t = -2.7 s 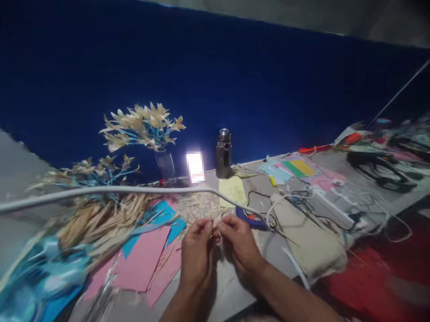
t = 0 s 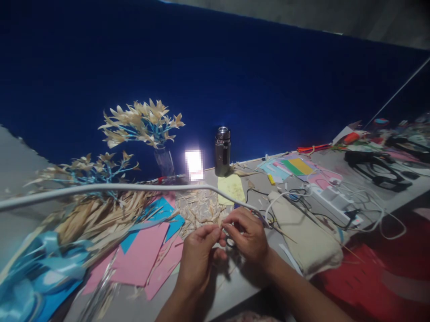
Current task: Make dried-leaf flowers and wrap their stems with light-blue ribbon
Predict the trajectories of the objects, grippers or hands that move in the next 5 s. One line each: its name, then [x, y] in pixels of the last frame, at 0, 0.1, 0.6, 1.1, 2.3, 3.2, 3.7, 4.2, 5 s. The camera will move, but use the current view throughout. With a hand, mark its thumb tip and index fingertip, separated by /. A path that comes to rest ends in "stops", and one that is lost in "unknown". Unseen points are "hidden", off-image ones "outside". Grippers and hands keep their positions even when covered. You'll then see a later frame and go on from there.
small dried-leaf flower: [221, 227] [221, 229] [215, 230] [217, 229] [213, 236] [209, 240] [187, 223] [183, 219] [185, 220]
left hand: [225, 227]/[224, 229] [223, 226]/[222, 230] [219, 230]/[216, 236] [218, 227]/[215, 239] [216, 234]/[212, 243] [211, 241]/[208, 250] [192, 222]/[188, 226] [186, 217]/[183, 223] [191, 221]/[190, 216]
right hand: [225, 222]/[223, 228] [225, 223]/[224, 228] [221, 233]/[220, 237] [224, 224]/[224, 231] [228, 231]/[232, 237] [210, 229]/[216, 238] [217, 185]/[219, 189] unknown

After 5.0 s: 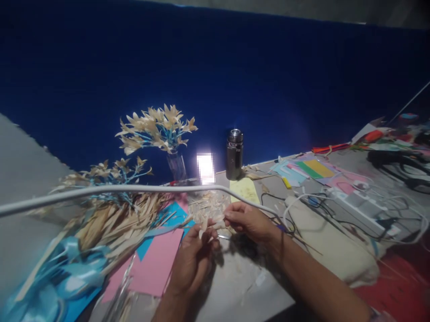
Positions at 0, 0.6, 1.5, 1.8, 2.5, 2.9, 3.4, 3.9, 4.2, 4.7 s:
small dried-leaf flower: [203, 229] [223, 243] [237, 240] [237, 240] [239, 248] stops
left hand: [209, 231]/[207, 224] [226, 246]/[223, 246] [239, 242]/[233, 240] [235, 241]/[232, 250] [235, 247]/[236, 256] [237, 250]/[237, 256] stops
right hand: [223, 214]/[226, 222] [241, 247]/[238, 243] [248, 236]/[248, 239] [248, 239]/[249, 244] [247, 244]/[249, 248] [242, 248]/[246, 249] [241, 247]/[242, 248] [240, 247]/[242, 248] [241, 245]/[242, 245] [241, 247]/[244, 248]

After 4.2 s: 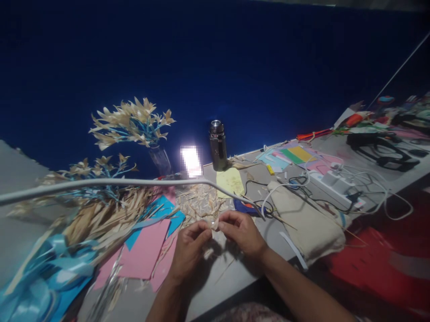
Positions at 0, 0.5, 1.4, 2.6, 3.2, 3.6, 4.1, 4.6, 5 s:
small dried-leaf flower: [215, 228] [216, 229] [217, 228] [208, 224] [199, 212] [214, 212] [219, 213] [222, 217] [223, 219]
blue hot glue gun: [245, 207] [245, 207] [245, 207] [239, 209] [242, 200] [247, 208] [247, 206] [250, 213] [249, 215]
left hand: [215, 230]/[213, 234] [215, 230]/[214, 235] [216, 230]/[218, 237] [209, 220]/[206, 231] [204, 205]/[202, 214] [211, 209]/[210, 217] [215, 214]/[215, 222] [218, 218]/[219, 226] [219, 218]/[220, 225]
right hand: [215, 225]/[218, 226] [214, 227]/[220, 229] [219, 225]/[220, 227] [250, 215]/[243, 208] [252, 207]/[245, 198] [249, 224]/[244, 217] [253, 222]/[246, 220] [259, 231]/[249, 225] [259, 234]/[250, 227]

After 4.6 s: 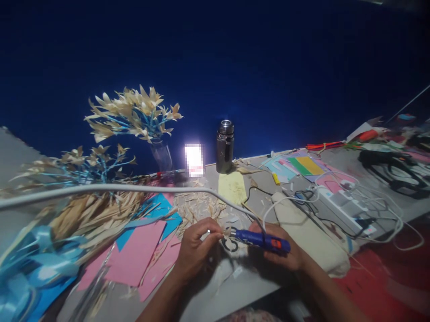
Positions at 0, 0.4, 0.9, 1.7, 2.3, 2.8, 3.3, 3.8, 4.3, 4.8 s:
small dried-leaf flower: [224, 233] [225, 235] [224, 236] [220, 234] [229, 235] [230, 239] [231, 239] [231, 245] [229, 253] [228, 258]
blue hot glue gun: [261, 241] [260, 243] [260, 243] [247, 224] stops
left hand: [220, 232]/[220, 242] [221, 233]/[221, 241] [220, 233]/[221, 241] [216, 229]/[215, 242] [224, 232]/[224, 243] [226, 236]/[225, 245] [225, 238]/[231, 244] [228, 248]/[232, 254] [232, 261]/[228, 263] [232, 265]/[229, 267]
right hand: [266, 258]/[252, 244] [266, 261]/[253, 247] [265, 259]/[259, 249] [255, 232]/[248, 223] [234, 235]/[234, 239] [236, 236]/[234, 244] [235, 237]/[235, 247] [230, 250]/[231, 246] [226, 264]/[229, 260] [232, 264]/[232, 261]

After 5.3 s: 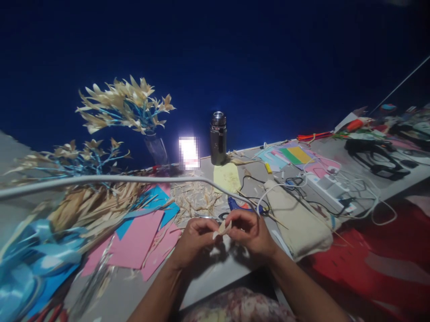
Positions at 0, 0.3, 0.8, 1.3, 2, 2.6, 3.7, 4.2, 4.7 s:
small dried-leaf flower: [221, 232] [217, 229] [207, 228] [205, 230] [206, 230] [204, 232] [185, 226] [169, 219] [165, 207]
left hand: [223, 236]/[219, 240] [219, 232]/[215, 237] [209, 230]/[207, 236] [204, 230]/[203, 234] [205, 231]/[205, 234] [204, 231]/[202, 235] [184, 221]/[180, 225] [172, 228]/[165, 234] unknown
right hand: [225, 232]/[225, 228] [222, 229]/[225, 230] [210, 225]/[217, 231] [207, 225]/[215, 233] [207, 226]/[215, 235] [208, 230]/[208, 237] [229, 240]/[231, 251] [236, 239]/[243, 245] [220, 225]/[225, 236]

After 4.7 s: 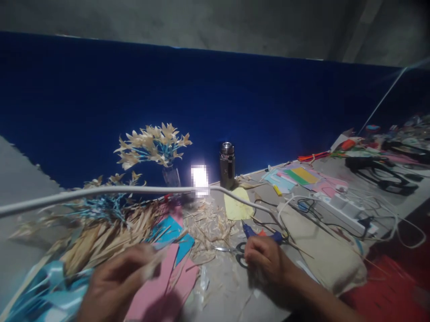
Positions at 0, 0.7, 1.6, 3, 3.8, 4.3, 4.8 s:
small dried-leaf flower: [186, 237] [180, 224] [185, 232] [211, 232] [201, 235] [200, 238] [201, 240]
right hand: [244, 255]/[250, 268] [197, 200]/[200, 199] [199, 223]/[203, 226] [220, 225]/[219, 229] [214, 227]/[208, 232] [207, 235]/[202, 236] [208, 239]/[202, 240]

